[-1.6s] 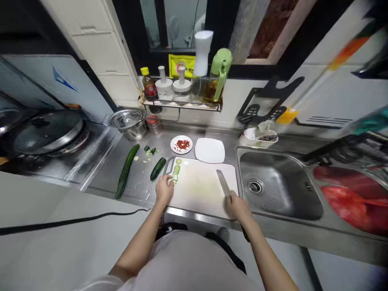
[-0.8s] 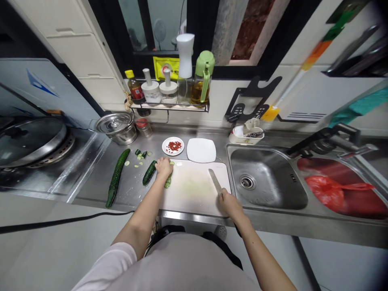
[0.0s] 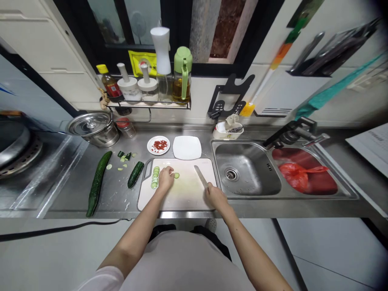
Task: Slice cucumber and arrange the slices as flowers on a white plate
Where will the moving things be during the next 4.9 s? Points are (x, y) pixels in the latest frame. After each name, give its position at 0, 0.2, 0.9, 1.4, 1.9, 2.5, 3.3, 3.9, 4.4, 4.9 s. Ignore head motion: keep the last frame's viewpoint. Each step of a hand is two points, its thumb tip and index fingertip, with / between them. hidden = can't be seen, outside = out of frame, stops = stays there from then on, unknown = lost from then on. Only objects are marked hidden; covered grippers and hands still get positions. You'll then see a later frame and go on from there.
kitchen cleaver with black handle: (204, 182) (200, 185) (188, 192) (188, 190) (186, 188) (186, 189) (190, 194) (189, 194) (195, 190) (210, 183)
thin cucumber slice: (176, 175) (176, 175) (176, 175) (176, 175) (176, 175) (176, 175) (177, 175) (167, 181) (153, 187) (154, 186)
left hand: (172, 174)/(173, 171) (171, 174)/(172, 171) (171, 173)/(172, 170) (172, 173)/(172, 170) (172, 173)/(172, 171) (173, 173)/(172, 171) (174, 175)/(174, 173) (164, 182)/(164, 180) (149, 189)/(150, 187) (151, 185)/(151, 183)
right hand: (208, 189)/(208, 189) (205, 191)/(204, 191) (197, 199)/(195, 199) (196, 199)/(193, 198) (194, 196)/(191, 194) (194, 196)/(191, 194) (198, 203)/(195, 201) (198, 202)/(196, 201) (200, 193)/(201, 193) (212, 183)/(211, 182)

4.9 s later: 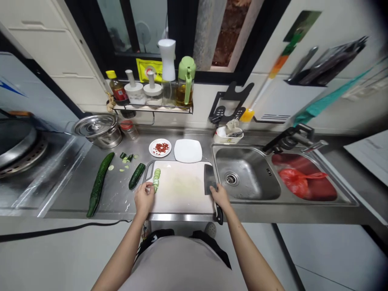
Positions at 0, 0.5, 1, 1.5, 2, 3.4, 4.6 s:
white square plate: (188, 151) (188, 151) (188, 151) (189, 151) (190, 152) (183, 182) (182, 182)
left hand: (152, 187)/(152, 185) (160, 184)/(161, 182) (172, 170)/(172, 168) (179, 159)/(175, 155) (177, 159)/(177, 156) (168, 192)/(168, 186) (159, 186)/(154, 188)
right hand: (212, 186)/(212, 186) (213, 186)/(217, 184) (213, 187)/(217, 185) (204, 154)/(206, 151) (204, 155)/(203, 154) (201, 186)/(200, 184) (203, 187)/(200, 186)

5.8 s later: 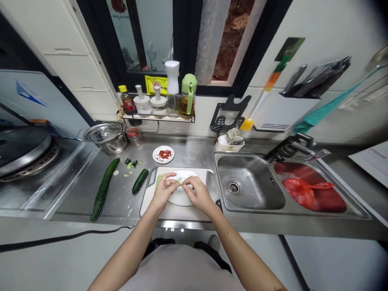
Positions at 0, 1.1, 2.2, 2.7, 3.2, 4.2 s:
thin cucumber slice: (179, 182) (181, 179) (183, 174) (183, 173) (183, 171) (183, 169)
left hand: (180, 183)/(176, 175) (182, 181)/(178, 174) (181, 176)/(181, 173) stops
right hand: (184, 185)/(183, 187) (183, 184)/(184, 186) (186, 177)/(186, 177) (186, 181)/(185, 180) stops

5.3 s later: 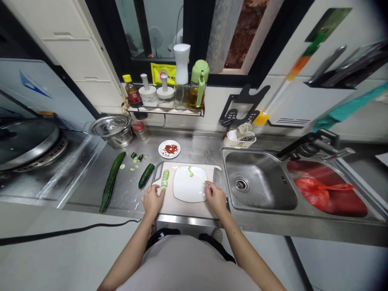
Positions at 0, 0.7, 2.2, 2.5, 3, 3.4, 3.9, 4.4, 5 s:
thin cucumber slice: (163, 188) (178, 180) (188, 175) (188, 175) (187, 177) (190, 175) stops
left hand: (163, 189)/(159, 188) (177, 179)/(175, 177) (188, 175)/(185, 169) (188, 175)/(185, 168) (188, 176)/(185, 172) (189, 177)/(187, 172) (189, 171)/(187, 169) stops
right hand: (207, 186)/(205, 182) (189, 179)/(187, 175) (192, 178)/(191, 181) (190, 178)/(191, 180) (190, 178)/(191, 180) (194, 177)/(195, 177) (196, 171)/(193, 171) stops

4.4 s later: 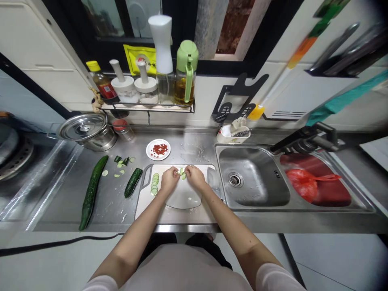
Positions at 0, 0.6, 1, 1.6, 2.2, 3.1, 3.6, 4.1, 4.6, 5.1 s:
thin cucumber slice: hidden hidden hidden hidden hidden (154, 189) (156, 192) (176, 188) (178, 189) (178, 186)
left hand: (178, 175)/(179, 172) (179, 175)/(180, 173) (180, 175)/(180, 173) (180, 174)/(180, 169) (180, 174)/(180, 171) (154, 192)/(149, 189) (156, 190)/(154, 190) (176, 188)/(174, 184) (178, 184)/(178, 179) (179, 186)/(174, 176)
right hand: (188, 171)/(185, 172) (188, 171)/(185, 172) (187, 171)/(186, 171) (188, 171)/(187, 171) (190, 172)/(189, 172) (200, 188)/(197, 189) (197, 191)/(195, 191) (178, 188)/(177, 189) (181, 189)/(178, 188) (182, 189)/(179, 191)

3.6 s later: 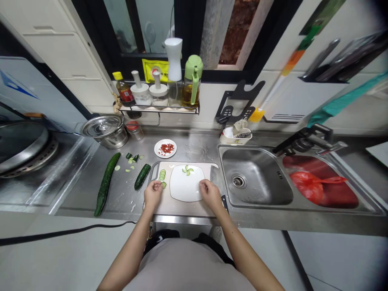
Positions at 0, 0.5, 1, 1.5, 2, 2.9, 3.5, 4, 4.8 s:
thin cucumber slice: (163, 185) (183, 179) (184, 180) (184, 176) (186, 179) (197, 182) stops
left hand: (164, 183)/(162, 183) (183, 178)/(180, 176) (185, 174)/(184, 172) (185, 175)/(181, 169) (186, 175)/(182, 167) (197, 182)/(196, 177) (197, 180)/(199, 178) stops
right hand: (202, 184)/(199, 185) (184, 179)/(183, 180) (187, 178)/(184, 178) (188, 179)/(185, 181) (188, 177)/(188, 182) (200, 185)/(199, 188) stops

